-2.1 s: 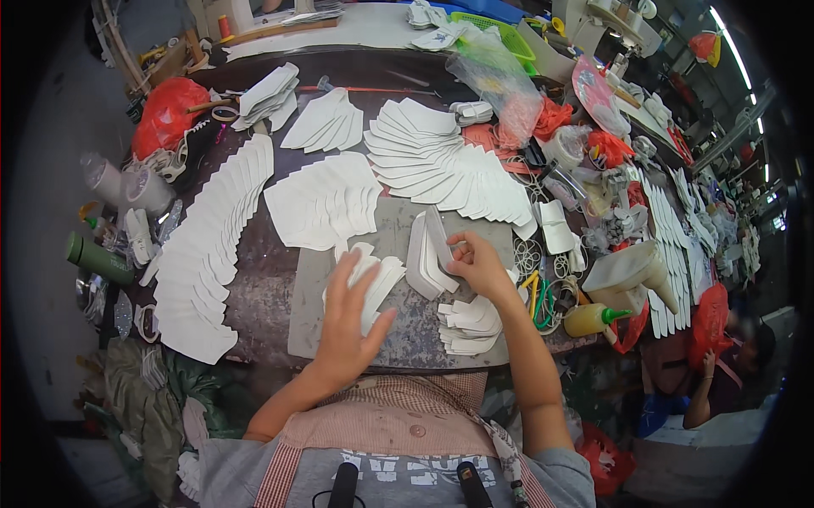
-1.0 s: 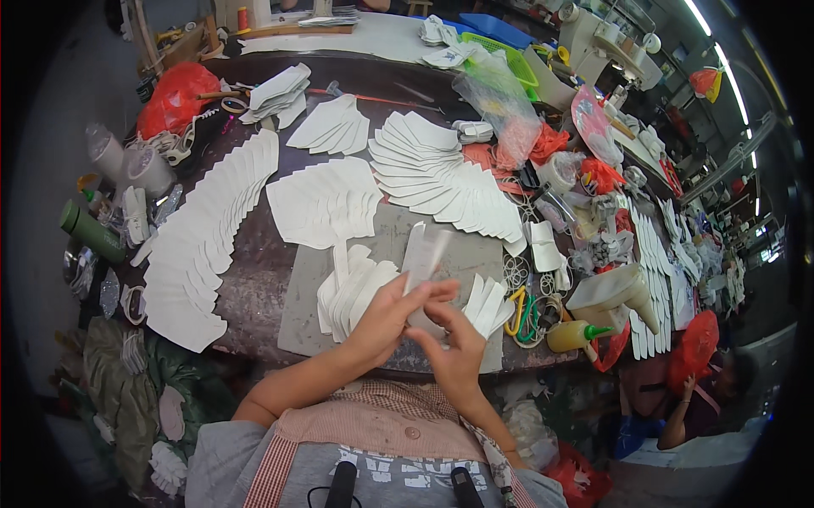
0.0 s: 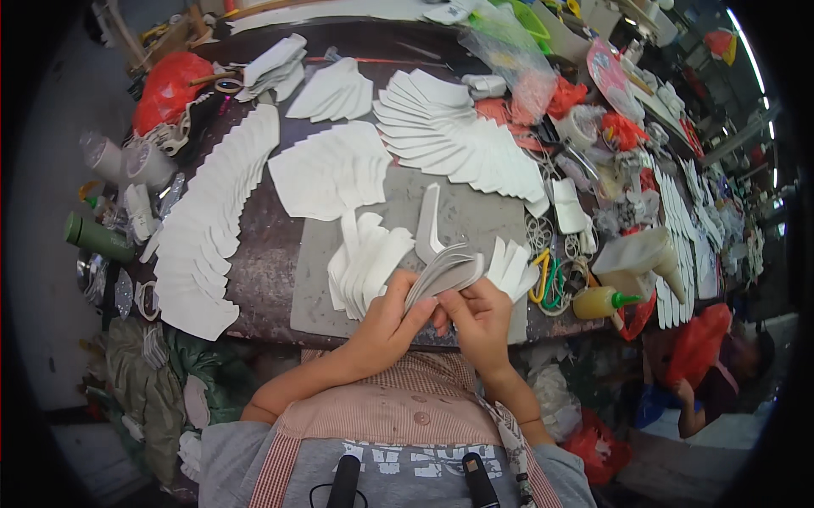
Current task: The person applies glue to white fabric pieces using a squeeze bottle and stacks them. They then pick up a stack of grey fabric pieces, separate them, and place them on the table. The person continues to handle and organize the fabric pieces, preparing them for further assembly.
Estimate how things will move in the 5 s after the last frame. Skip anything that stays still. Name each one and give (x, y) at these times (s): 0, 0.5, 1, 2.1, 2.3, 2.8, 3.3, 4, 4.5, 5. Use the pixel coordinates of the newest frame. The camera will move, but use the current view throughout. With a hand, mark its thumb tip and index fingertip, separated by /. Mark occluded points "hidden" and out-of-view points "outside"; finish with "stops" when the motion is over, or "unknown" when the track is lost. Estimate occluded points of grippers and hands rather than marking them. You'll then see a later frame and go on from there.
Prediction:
stack of L-shaped grey-and-white fabric strips: (429, 229) (429, 229) (443, 207) (478, 284) (478, 289) (486, 298) hidden hidden hidden hidden
pile of curved white fabric strips with grey backs: (365, 263) (365, 263) (365, 263) (365, 263) (365, 263) (365, 263) (365, 263) (374, 259) (381, 246) (417, 223)
left hand: (426, 296)/(432, 292) (379, 275)/(375, 248) (385, 291)/(376, 243) (426, 304)/(440, 276) (430, 309)/(451, 281) (392, 272)/(400, 269) (370, 268)/(327, 236) (366, 248)/(360, 242) (367, 218)/(383, 220) (417, 243)/(412, 192)
right hand: (439, 293)/(434, 284) (515, 271)/(532, 231) (434, 259)/(434, 233) (441, 300)/(472, 238) (442, 302)/(474, 242) (493, 305)/(534, 247) (488, 299)/(495, 265) (363, 310)/(389, 265) (389, 282)/(387, 247) (426, 244)/(417, 208)

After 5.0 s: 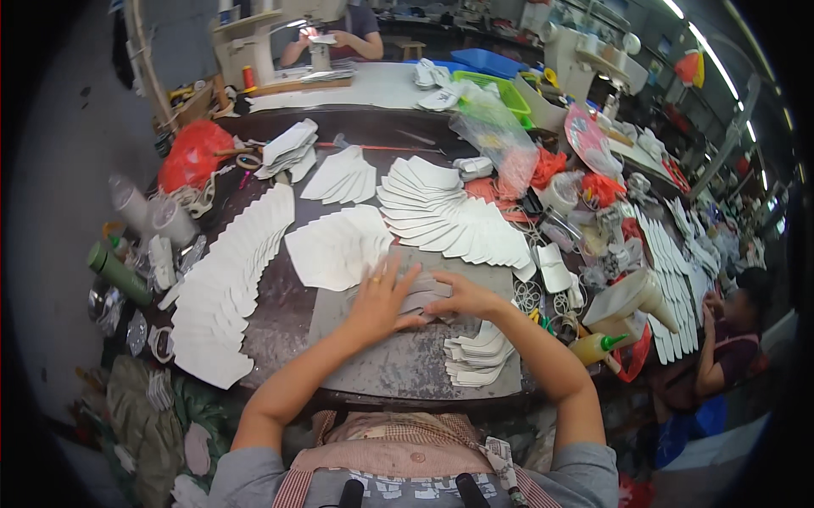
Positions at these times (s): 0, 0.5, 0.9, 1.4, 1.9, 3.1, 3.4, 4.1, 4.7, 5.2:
white elastic band: hidden hidden (573, 313) (484, 369) (533, 386) (452, 439) (460, 430) (463, 433) (464, 437) (491, 408)
curved grey fabric piece: hidden hidden hidden hidden (390, 279) (303, 307) (295, 312) (281, 321) stops
bunch of translucent backing strips: hidden hidden hidden hidden hidden (362, 427) (386, 428) (383, 419) (383, 415) (391, 410)
left hand: (421, 310)/(415, 265) (418, 309)/(424, 246) (395, 336)/(386, 281) (437, 363)/(455, 350) (434, 315)/(434, 288) (301, 316)/(300, 309) (297, 310)/(285, 293) (413, 293)/(406, 272) (412, 303)/(406, 277) (420, 382)/(432, 370)
right hand: (429, 311)/(421, 281) (551, 320)/(557, 328) (583, 305)/(575, 307) (491, 365)/(454, 341) (509, 359)/(502, 361) (404, 445)/(405, 438) (417, 430)/(416, 420) (416, 423)/(418, 417) (418, 424)/(418, 415) (433, 388)/(421, 375)

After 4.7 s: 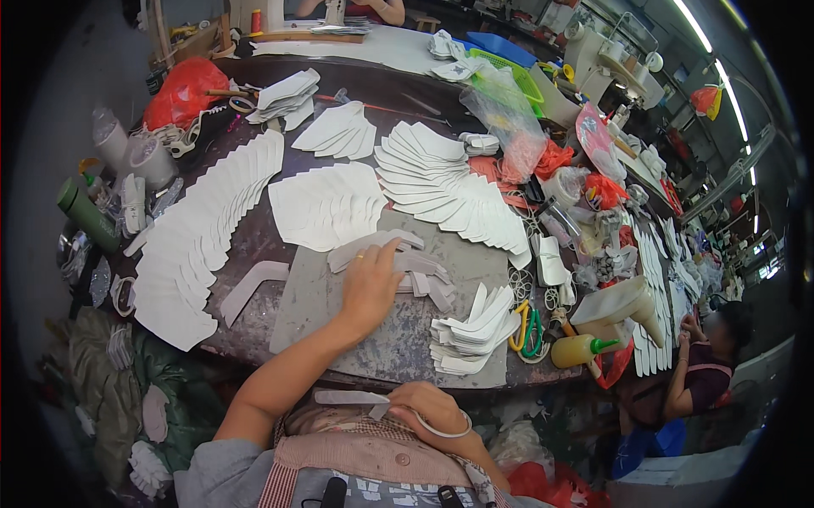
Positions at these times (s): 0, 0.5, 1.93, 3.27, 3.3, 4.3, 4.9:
white elastic band: (444, 431) (484, 405) (458, 471) hidden hidden (452, 334) (422, 423)
bunch of translucent backing strips: (356, 399) (370, 397) (357, 470) (385, 477) (385, 477) (389, 373) (347, 417)
left hand: (399, 275)/(396, 246) (403, 366)/(417, 354) (327, 304)/(321, 270) (386, 254)/(374, 237) (384, 256)/(372, 240) (386, 356)/(404, 342) (243, 286)/(236, 267)
right hand: (394, 412)/(396, 402) (420, 376)/(409, 359) outside (492, 507)/(479, 498) outside/(479, 496) (413, 345)/(406, 330) (379, 430)/(380, 418)

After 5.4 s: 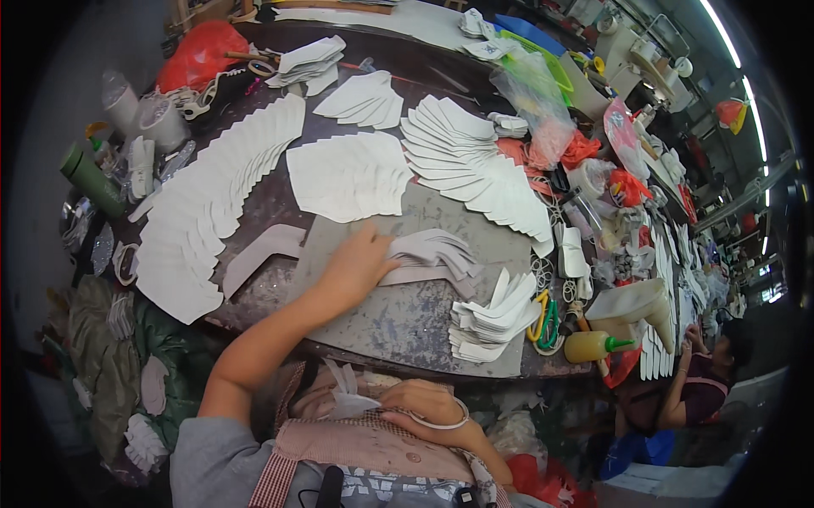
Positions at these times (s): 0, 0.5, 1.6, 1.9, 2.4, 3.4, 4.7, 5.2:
white elastic band: (440, 423) (488, 414) (458, 411) (450, 422) (494, 425) (438, 419) (456, 421) (538, 398)
bunch of translucent backing strips: (350, 398) (374, 372) (368, 401) (358, 404) (372, 391) (334, 409) (361, 395) (409, 343)
left hand: (394, 262)/(390, 240) (377, 309)/(378, 289) (289, 246)/(284, 211) (422, 271)/(418, 256) (391, 297)/(400, 279) (262, 274)/(253, 253) (429, 256)/(429, 242) (421, 299)/(432, 282)
right hand: (387, 417)/(388, 405) (430, 388)/(414, 371) (406, 417)/(409, 410) (401, 430)/(399, 422) (434, 413)/(417, 394) (388, 429)/(393, 422) (408, 413)/(411, 409) (477, 357)/(467, 337)

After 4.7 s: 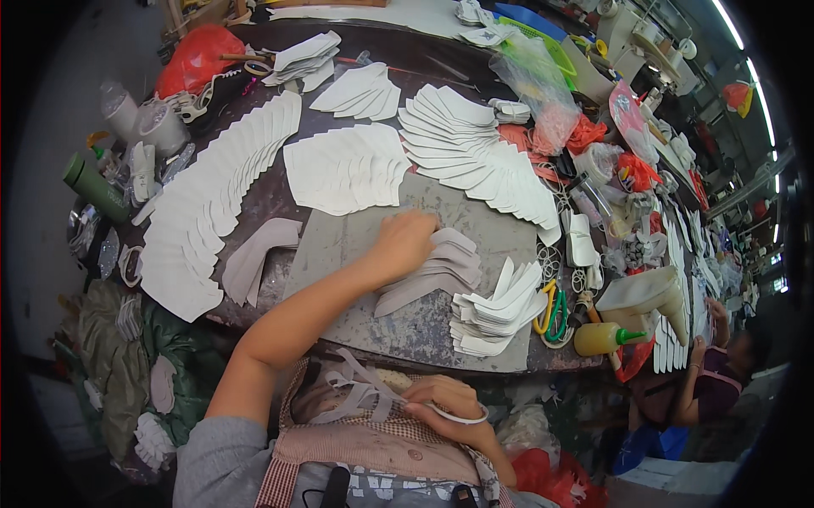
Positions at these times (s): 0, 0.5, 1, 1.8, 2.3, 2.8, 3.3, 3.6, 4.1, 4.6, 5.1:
white elastic band: (459, 418) (540, 396) (458, 392) (455, 429) (451, 409) (452, 414) (457, 414) (462, 428) (469, 424) (529, 395) (484, 398)
bunch of translucent backing strips: (361, 390) (403, 336) (346, 376) (359, 397) (352, 390) (354, 394) (357, 389) (362, 391) (355, 392) (374, 378) (371, 362)
left hand: (431, 247)/(431, 232) (417, 290)/(429, 272) (362, 313)/(377, 305) (426, 274)/(425, 253) (422, 269)/(419, 251) (415, 265)/(413, 249) (273, 242)/(263, 216) (425, 267)/(421, 243) (411, 240)/(414, 220) (416, 349)/(425, 327) (399, 325)/(410, 314)
right hand: (409, 409)/(412, 404) (475, 351)/(463, 330) (392, 371)/(389, 357) (399, 420)/(403, 415) (397, 403)/(399, 397) (399, 407)/(403, 398) (403, 401)/(406, 394) (407, 410)/(410, 403) (408, 411)/(410, 403) (444, 379)/(427, 357) (410, 378)/(414, 369)

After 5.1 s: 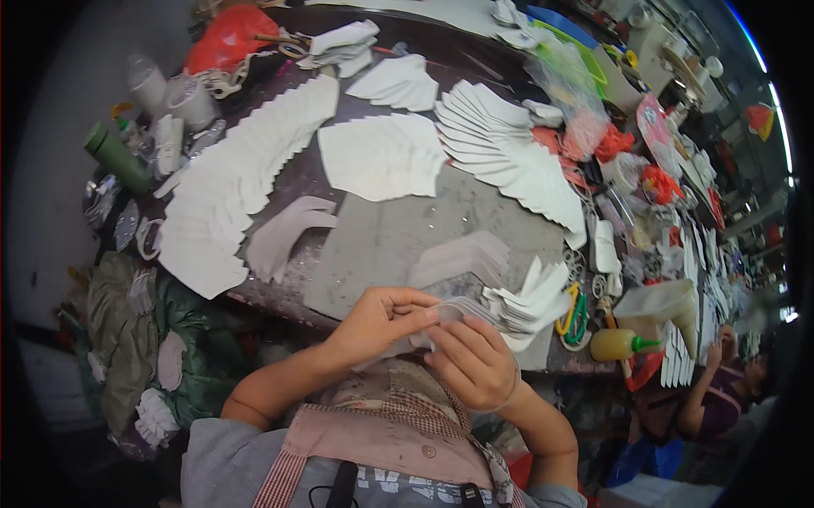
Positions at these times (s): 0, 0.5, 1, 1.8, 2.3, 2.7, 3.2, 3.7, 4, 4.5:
pile of curved white fabric strips with grey backs: (462, 258) (462, 258) (462, 258) (462, 258) (462, 258) (462, 258) (462, 258) (462, 258) (487, 266) (469, 316)
white elastic band: (509, 394) (456, 413) (444, 424) (462, 423) (537, 383) (504, 382) (459, 413) (452, 422) (479, 426) (516, 352)
bunch of translucent backing strips: (401, 349) (359, 388) (360, 388) (381, 389) (425, 346) (411, 346) (354, 378) (365, 372) (386, 378) (422, 358)
left hand: (433, 315)/(442, 305) (285, 228)/(276, 201) (459, 274)/(461, 247) (457, 277)/(458, 256) (459, 294)/(460, 276) (436, 295)/(439, 289) (296, 241)/(282, 223) (456, 252)/(460, 232) (476, 268)/(480, 251) (451, 322)/(458, 312)
right hand: (437, 368)/(444, 360) (398, 410)/(402, 404) (390, 423)/(395, 410) (410, 415)/(415, 401) (483, 340)/(475, 324) (452, 341)/(452, 329) (405, 415)/(408, 404) (400, 414)/(399, 401) (431, 405)/(423, 394) (470, 319)/(480, 303)

